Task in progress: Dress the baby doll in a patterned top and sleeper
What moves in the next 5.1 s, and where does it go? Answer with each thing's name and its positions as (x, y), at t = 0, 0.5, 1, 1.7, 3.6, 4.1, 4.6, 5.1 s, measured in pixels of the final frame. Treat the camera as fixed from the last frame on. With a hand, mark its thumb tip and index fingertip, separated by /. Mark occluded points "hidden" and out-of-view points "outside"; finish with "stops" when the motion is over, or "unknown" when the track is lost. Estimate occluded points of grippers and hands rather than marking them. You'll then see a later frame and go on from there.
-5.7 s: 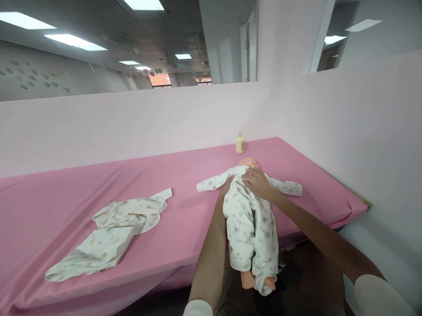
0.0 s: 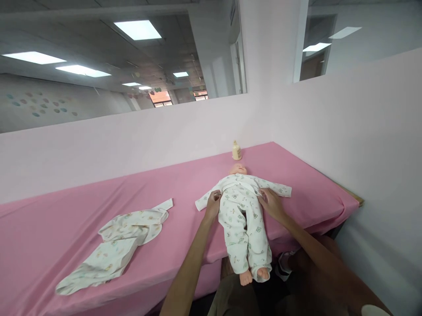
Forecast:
left hand: (225, 193)/(223, 193) (215, 202)/(218, 203) (220, 208)/(225, 201) (228, 211)/(235, 206) (223, 190)/(225, 194) (217, 180)/(222, 184) (220, 181)/(228, 184) (229, 211)/(230, 207)
right hand: (260, 197)/(258, 196) (261, 203)/(258, 200) (266, 207)/(265, 213) (248, 206)/(243, 207) (217, 213)/(218, 217) (219, 228)/(223, 232) (232, 223)/(231, 223) (255, 211)/(252, 213)

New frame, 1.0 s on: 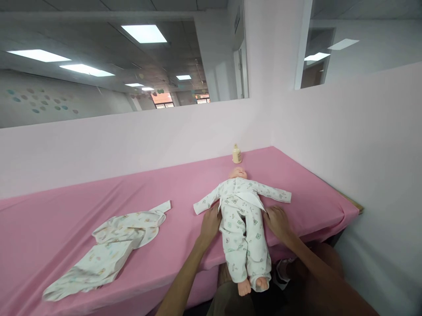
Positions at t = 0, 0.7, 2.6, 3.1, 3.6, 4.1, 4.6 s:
left hand: (220, 211)/(225, 204) (228, 214)/(235, 210) (223, 193)/(225, 197) (217, 183)/(222, 186) (220, 184)/(228, 187) (229, 215)/(230, 210) (238, 215)/(240, 216)
right hand: (266, 211)/(265, 217) (248, 209)/(243, 211) (216, 216)/(217, 220) (218, 232)/(222, 236) (232, 227)/(232, 227) (255, 215)/(253, 217) (251, 220)/(246, 223)

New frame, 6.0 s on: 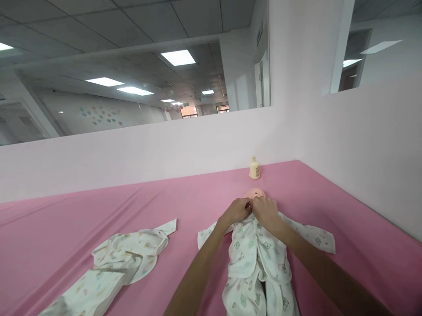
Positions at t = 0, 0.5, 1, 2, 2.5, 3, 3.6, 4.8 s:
left hand: (248, 208)/(250, 212) (250, 210)/(248, 214) (251, 211)/(252, 213) (246, 214)/(245, 214) (247, 216)/(240, 213) (249, 210)/(245, 215) (243, 214)/(236, 215) (255, 232)/(251, 234)

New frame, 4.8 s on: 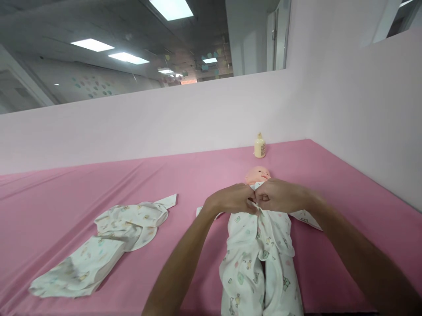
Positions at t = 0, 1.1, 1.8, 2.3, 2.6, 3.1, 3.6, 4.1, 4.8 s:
baby doll: (259, 240) (259, 240) (253, 228) (260, 231) (262, 232) (266, 235) (261, 232) (261, 231) (264, 223)
white top with gray-green print: (259, 225) (289, 212) (223, 226) (228, 227) (231, 227) (232, 229) (231, 228) (220, 227) (299, 211)
left hand: (257, 213)/(252, 214) (203, 206)/(201, 208) (222, 195)/(221, 198) (202, 212)/(204, 214) (203, 213)/(207, 213) (204, 212)/(206, 213) (204, 213)/(204, 213) (202, 211)/(199, 215) (286, 204)/(288, 203)
right hand: (266, 204)/(273, 207) (339, 207)/(350, 210) (233, 210)/(227, 200) (239, 207)/(235, 198) (242, 202)/(238, 195) (224, 214)/(220, 213) (222, 207)/(217, 206) (252, 193)/(248, 196) (336, 210)/(337, 217)

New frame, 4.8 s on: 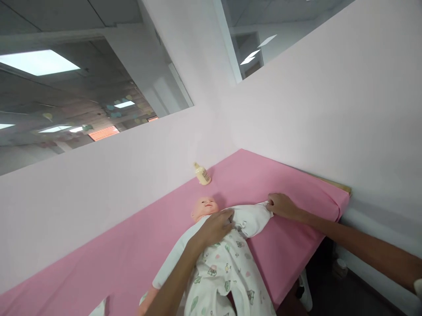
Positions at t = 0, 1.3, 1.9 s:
white top with gray-green print: (249, 219) (263, 222) (267, 220)
left hand: (232, 224)/(236, 220) (246, 219)/(251, 213) (245, 225)/(243, 220)
right hand: (270, 202)/(273, 206) (262, 205)/(261, 206) (274, 202)/(273, 206)

